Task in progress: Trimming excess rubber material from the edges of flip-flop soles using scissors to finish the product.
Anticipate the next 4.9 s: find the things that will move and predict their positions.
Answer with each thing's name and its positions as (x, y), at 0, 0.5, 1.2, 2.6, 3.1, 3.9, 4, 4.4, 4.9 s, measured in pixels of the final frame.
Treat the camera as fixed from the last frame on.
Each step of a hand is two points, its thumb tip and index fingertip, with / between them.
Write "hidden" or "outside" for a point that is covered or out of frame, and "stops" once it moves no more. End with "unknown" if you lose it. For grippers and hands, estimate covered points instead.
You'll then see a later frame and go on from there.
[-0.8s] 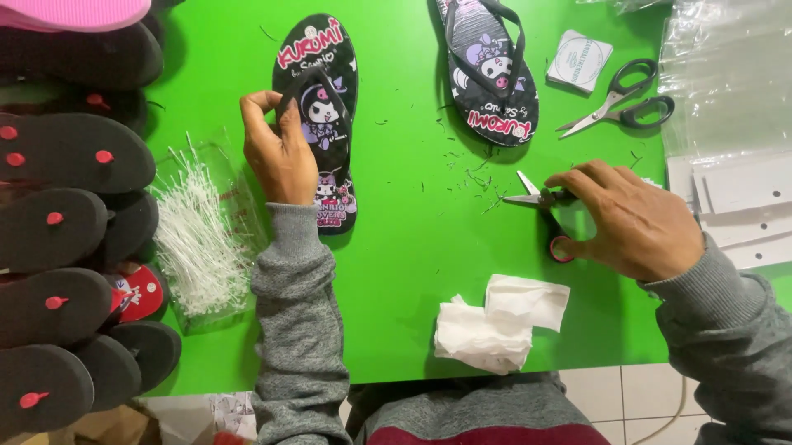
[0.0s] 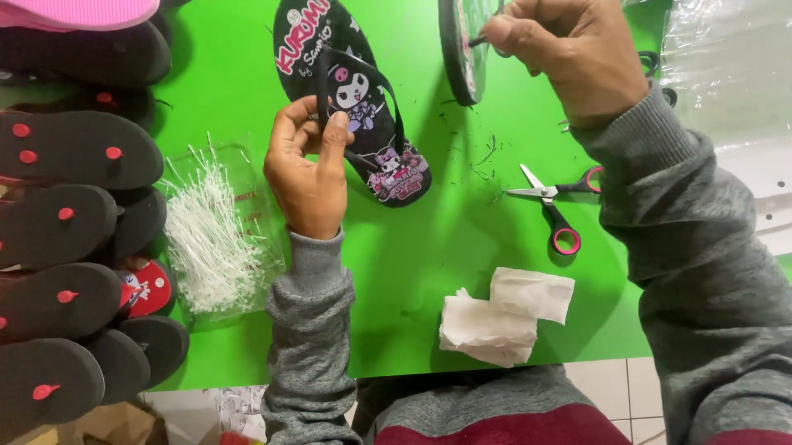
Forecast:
black Kuromi flip-flop: (353, 101) (379, 96) (224, 59) (80, 132) (88, 130) outside outside (151, 92) (311, 93)
black Kuromi flip-flop: (463, 43) (360, 46) (317, 45) (142, 65) (153, 64) (42, 92) (66, 83) (207, 60) (312, 80)
white tissue wad: (504, 318) (504, 318) (504, 318) (495, 6) (434, 226) (391, 216) (386, 214) (364, 209) (465, 185)
left hand: (343, 114)/(324, 106) (388, 110)/(352, 69) (302, 72)/(281, 63) (120, 129)/(88, 98) (115, 126)/(90, 98) outside (11, 144)/outside (104, 63)/(131, 88) (239, 39)/(249, 29)
right hand: (489, 27)/(501, 42) (384, 90)/(384, 44) (486, 299)/(483, 262) (506, 5)/outside (463, 226)/(442, 217) (411, 52)/(403, 46) (387, 72)/(375, 67) (396, 202)/(371, 207) (493, 177)/(474, 176)

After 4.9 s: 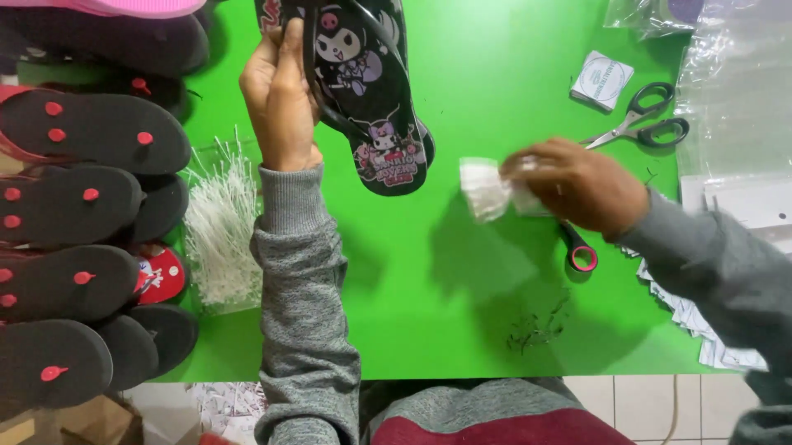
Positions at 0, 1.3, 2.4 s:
black Kuromi flip-flop: (359, 87) (388, 107) (388, 107)
black Kuromi flip-flop: (356, 74) (451, 127) (451, 127)
scissors with red and black handles: (567, 225) (590, 224) (453, 116)
white tissue wad: (497, 188) (625, 198) (577, 385)
left hand: (295, 28)/(303, 20) (558, 219)/(573, 191) (391, 136)/(387, 128)
right hand: (519, 184)/(500, 182) (643, 210)/(639, 197) (598, 369)/(577, 372)

